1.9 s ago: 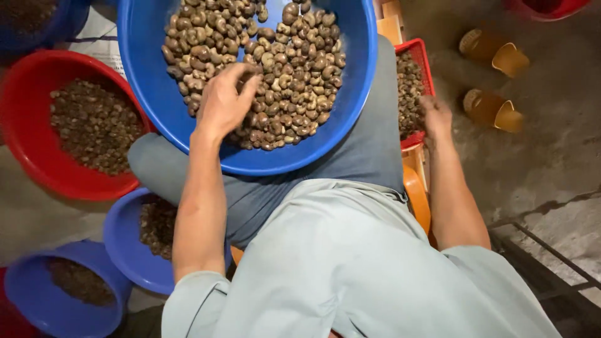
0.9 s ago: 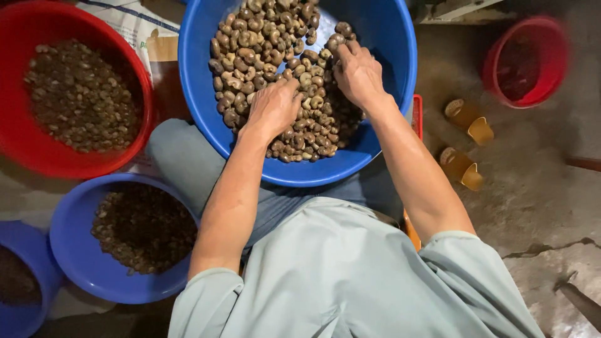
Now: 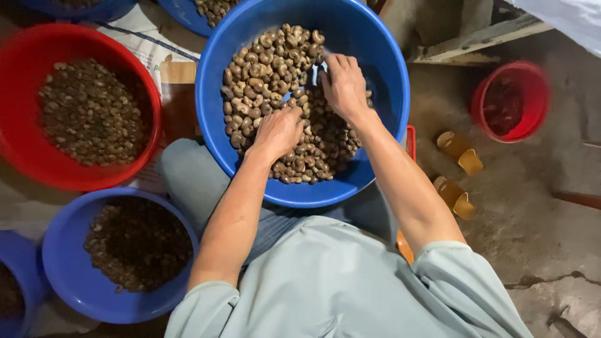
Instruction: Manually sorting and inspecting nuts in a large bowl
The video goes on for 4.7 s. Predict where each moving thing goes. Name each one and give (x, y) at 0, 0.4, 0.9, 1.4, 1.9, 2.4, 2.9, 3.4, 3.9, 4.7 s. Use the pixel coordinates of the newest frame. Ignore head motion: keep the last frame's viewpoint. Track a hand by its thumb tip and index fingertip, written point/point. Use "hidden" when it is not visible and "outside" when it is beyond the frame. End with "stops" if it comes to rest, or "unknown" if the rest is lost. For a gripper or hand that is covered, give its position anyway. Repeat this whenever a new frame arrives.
left hand: (302, 122)/(297, 119) (301, 121)/(298, 118) (303, 109)/(302, 104) (277, 87)/(284, 88) (276, 78)/(282, 80) (283, 86)/(287, 92) (286, 89)/(290, 97) (298, 87)/(293, 97) (290, 95)/(292, 93) (310, 95)/(302, 86)
right hand: (322, 73)/(322, 56) (316, 74)/(319, 57) (320, 96)/(325, 81) (305, 101)/(305, 79) (310, 111)/(313, 92) (303, 87)/(302, 78) (304, 90)/(305, 84) (349, 88)/(348, 77) (328, 89)/(317, 85) (330, 64)/(328, 66)

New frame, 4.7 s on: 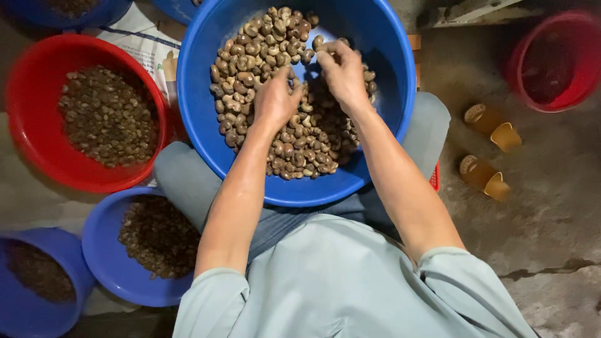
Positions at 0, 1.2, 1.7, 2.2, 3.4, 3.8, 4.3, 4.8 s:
handful of brown cashew nuts: hidden (319, 66) (327, 72) (334, 79) (325, 112) (331, 105) hidden hidden
left hand: (303, 87)/(294, 78) (262, 75)/(269, 74) (274, 79)/(275, 80) (283, 89)/(279, 78) (295, 99)/(285, 90) (285, 98)/(282, 92) (291, 111)/(289, 97) (292, 112)/(289, 104)
right hand: (320, 51)/(319, 54) (318, 54)/(311, 53) (296, 68)/(303, 65) (320, 55)/(325, 64) (320, 83)/(316, 93) (329, 78)/(324, 90) (330, 84)/(331, 88) (312, 101)/(314, 98)

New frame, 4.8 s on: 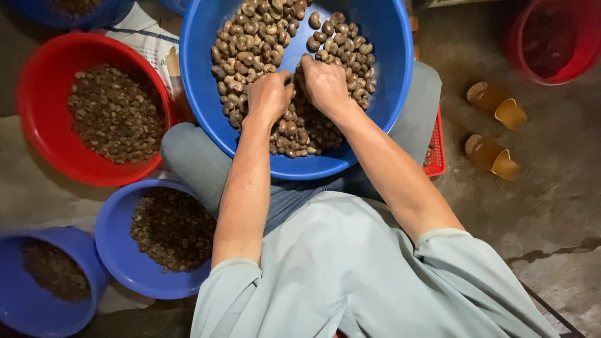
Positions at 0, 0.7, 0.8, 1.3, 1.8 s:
handful of brown cashew nuts: hidden (323, 102) (331, 101) (462, 124) (431, 157)
left hand: (291, 87)/(288, 79) (314, 92)/(319, 84) (296, 88)/(301, 79) (355, 137)/(351, 117) (343, 174)/(354, 152)
right hand: (310, 73)/(311, 70) (316, 63)/(311, 84) (335, 66)/(321, 80) (480, 108)/(463, 111) (439, 144)/(435, 148)

